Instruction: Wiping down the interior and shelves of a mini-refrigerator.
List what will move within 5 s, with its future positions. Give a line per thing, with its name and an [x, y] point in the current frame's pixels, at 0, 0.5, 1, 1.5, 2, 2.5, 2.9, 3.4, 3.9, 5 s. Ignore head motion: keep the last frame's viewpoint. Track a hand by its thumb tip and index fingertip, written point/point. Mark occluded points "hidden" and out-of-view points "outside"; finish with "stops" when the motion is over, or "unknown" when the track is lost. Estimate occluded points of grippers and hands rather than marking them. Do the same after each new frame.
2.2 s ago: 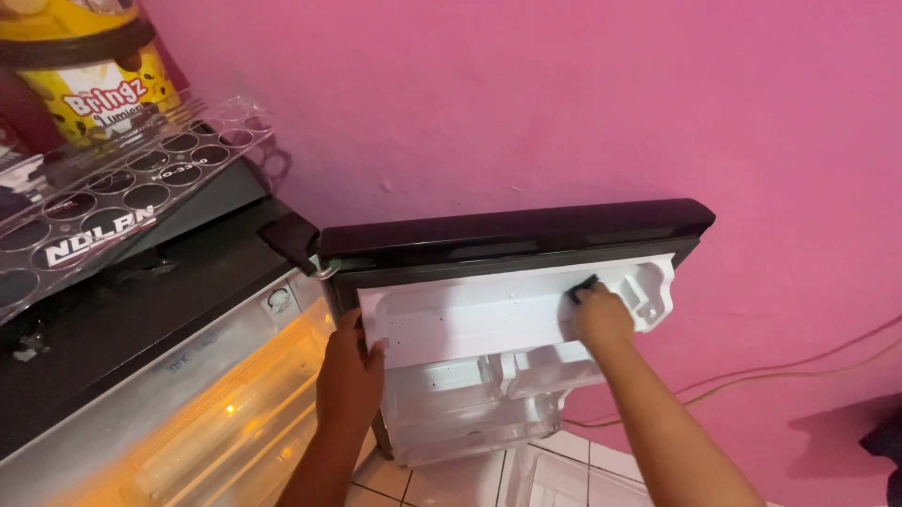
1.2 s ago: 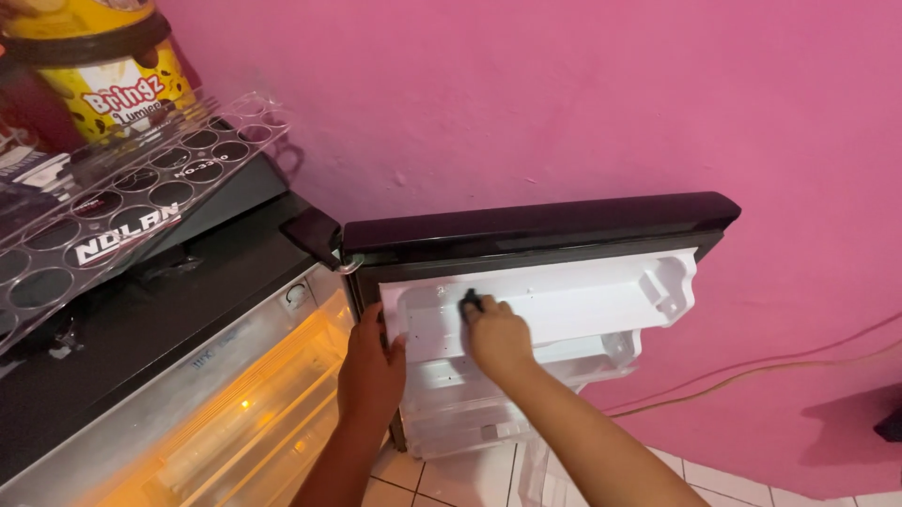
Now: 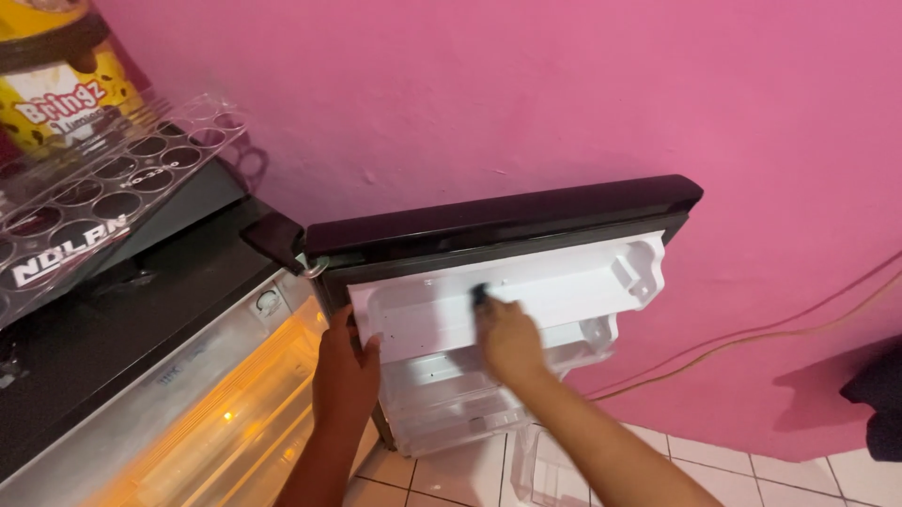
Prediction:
black cleaning cloth: [479, 296] [462, 332] [621, 291] [594, 269] [530, 279] [418, 297] [389, 303] [389, 317] [398, 298] [386, 312]
right hand: [486, 324]/[483, 311] [477, 359]/[459, 342] [624, 316]/[622, 297] [608, 262]/[611, 249] [545, 272]/[548, 262] [426, 304]/[430, 306] [389, 320]/[389, 310] [405, 339]/[396, 322] [410, 320]/[401, 303] [400, 309]/[397, 296]

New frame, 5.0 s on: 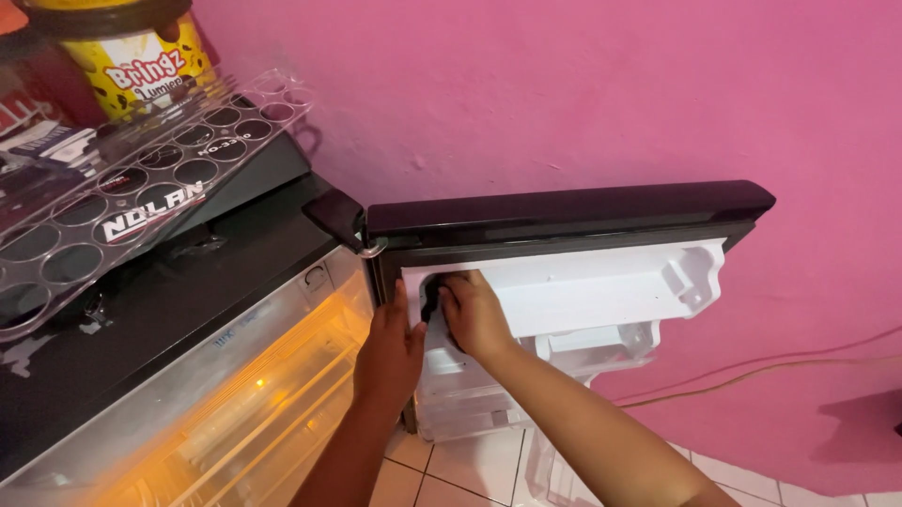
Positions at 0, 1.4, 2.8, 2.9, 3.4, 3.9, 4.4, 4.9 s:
black cleaning cloth: [431, 296] [431, 295] [507, 362] [521, 363] [508, 374] [510, 365] [560, 377] [592, 362]
left hand: [423, 326]/[397, 281] [422, 321]/[398, 278] [435, 315]/[404, 285] [475, 337]/[455, 320] [505, 339]/[502, 341] [488, 304]/[487, 308] [478, 301]/[468, 300] [562, 377]/[546, 365]
right hand: [445, 295]/[443, 282] [437, 312]/[431, 295] [518, 346]/[517, 335] [526, 342]/[535, 336] [556, 348]/[544, 346] [520, 397]/[520, 376] [616, 325]/[580, 327] [629, 316]/[592, 314]

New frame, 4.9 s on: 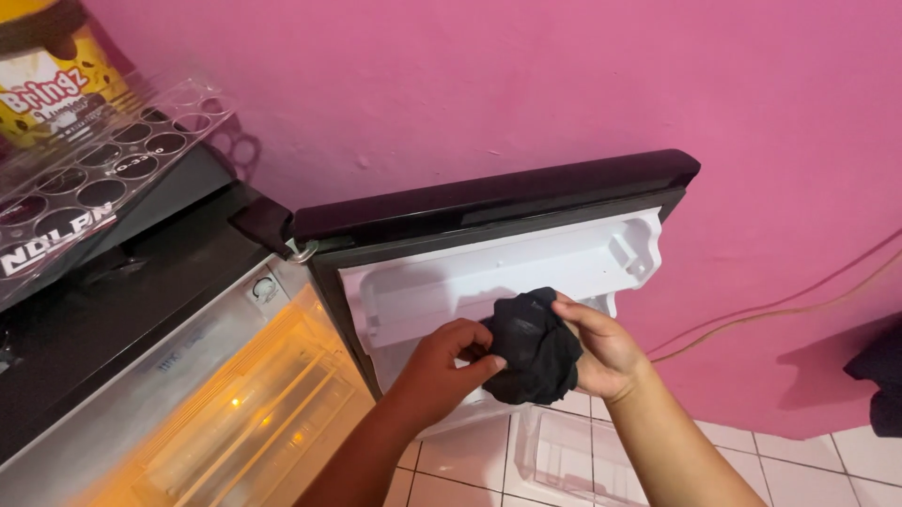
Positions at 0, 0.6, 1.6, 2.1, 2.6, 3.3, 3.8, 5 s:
black cleaning cloth: [533, 346] [478, 402] [550, 309] [645, 237] [590, 243] [382, 292] [512, 270] [347, 279]
left hand: [504, 365]/[490, 355] [501, 340]/[498, 336] [419, 311]/[407, 293] [362, 315]/[296, 280] [365, 315]/[318, 289] [361, 317]/[329, 315] [360, 319]/[339, 316] [358, 326]/[346, 310]
right hand: [564, 297]/[529, 299] [508, 369]/[491, 346] [571, 276]/[569, 274] [657, 211]/[665, 210] [603, 223]/[608, 226] [378, 287]/[378, 272] [521, 249]/[529, 240] [359, 303]/[348, 285]

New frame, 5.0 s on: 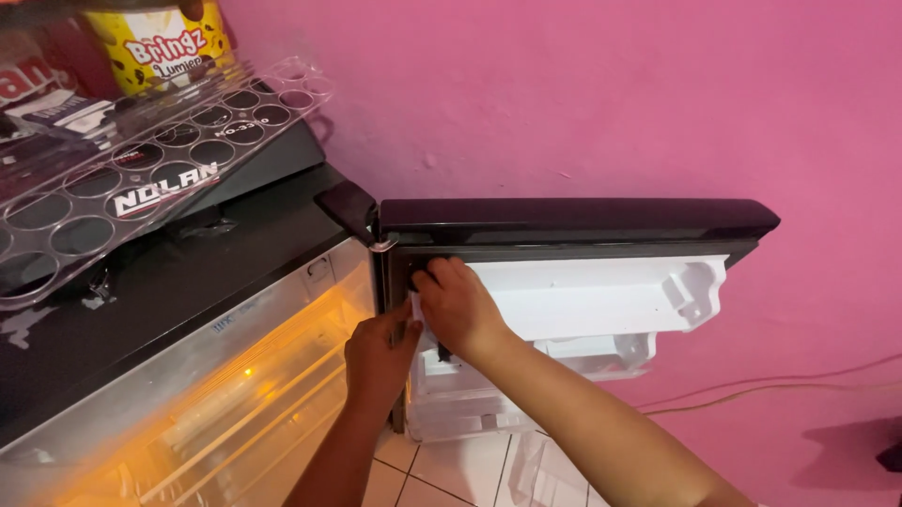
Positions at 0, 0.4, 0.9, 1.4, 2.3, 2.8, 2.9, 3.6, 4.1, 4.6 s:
black cleaning cloth: [419, 273] [428, 348] [410, 277] [427, 340] [434, 344] [445, 364] [447, 346] [439, 312] [457, 342] [460, 328]
left hand: [418, 322]/[407, 303] [417, 321]/[409, 305] [402, 332]/[400, 305] [397, 321]/[403, 304] [413, 326]/[404, 290] [414, 328]/[403, 294] [414, 327]/[403, 295] [409, 322]/[396, 291] stops
right hand: [425, 299]/[418, 280] [424, 324]/[415, 306] [413, 304]/[404, 283] [430, 373]/[414, 352] [443, 318]/[427, 291] [447, 342]/[429, 324] [446, 326]/[430, 310] [443, 319]/[433, 292] [462, 313]/[466, 304] [459, 310]/[471, 301]

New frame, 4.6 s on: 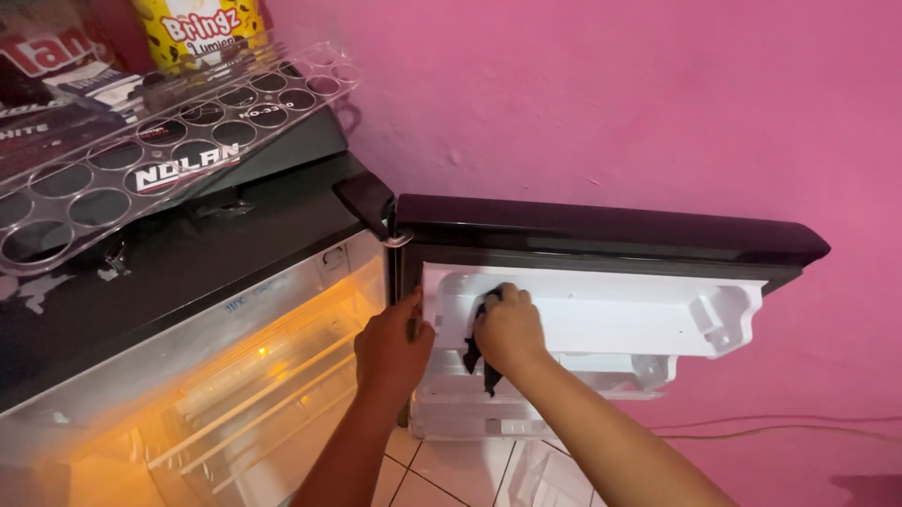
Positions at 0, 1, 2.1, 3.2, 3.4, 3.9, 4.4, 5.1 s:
black cleaning cloth: [479, 335] [517, 372] [536, 341] [525, 337] [587, 340] [671, 350] [670, 366] [690, 405]
left hand: [428, 326]/[417, 289] [429, 323]/[418, 287] [432, 321]/[419, 288] [435, 323]/[415, 290] [434, 322]/[413, 289] [456, 323]/[445, 284] [515, 350]/[521, 333] [524, 351]/[528, 332]
right hand: [480, 317]/[493, 308] [526, 328]/[516, 320] [540, 351]/[535, 326] [519, 359]/[522, 327] [580, 357]/[586, 329] [670, 358]/[677, 334] [696, 361]/[703, 343] [713, 387]/[713, 394]

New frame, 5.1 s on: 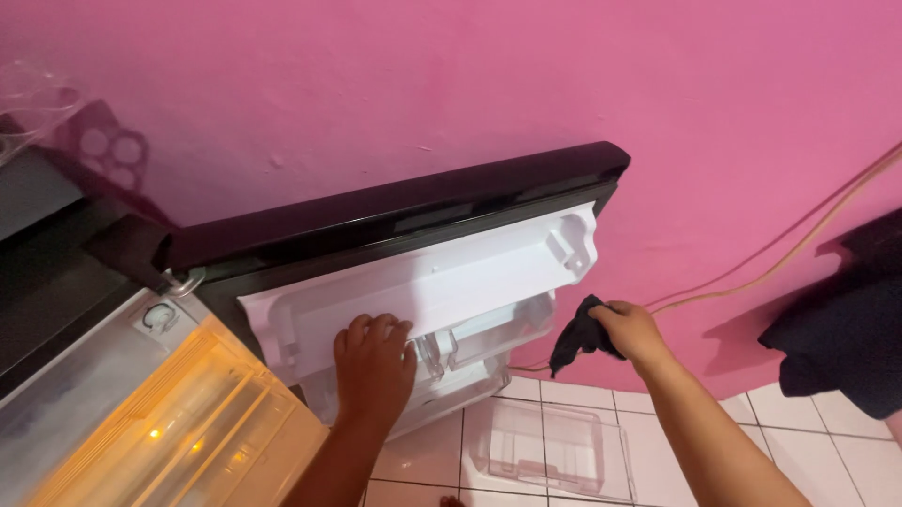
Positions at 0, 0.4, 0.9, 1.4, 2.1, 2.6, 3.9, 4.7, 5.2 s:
black cleaning cloth: [581, 334] [570, 367] [586, 365] [596, 236] [566, 293] [597, 308] [556, 320] [590, 243] [582, 273]
left hand: [406, 347]/[405, 326] [547, 388]/[538, 359] [521, 364]/[515, 347] [444, 334]/[444, 322] stops
right hand: [594, 311]/[597, 316] [592, 336]/[584, 337] [607, 330]/[607, 337] [607, 257]/[587, 229] [577, 267]/[575, 256] [598, 280]/[587, 255] [570, 300]/[559, 263] [594, 239]/[593, 203] [591, 274]/[603, 242]

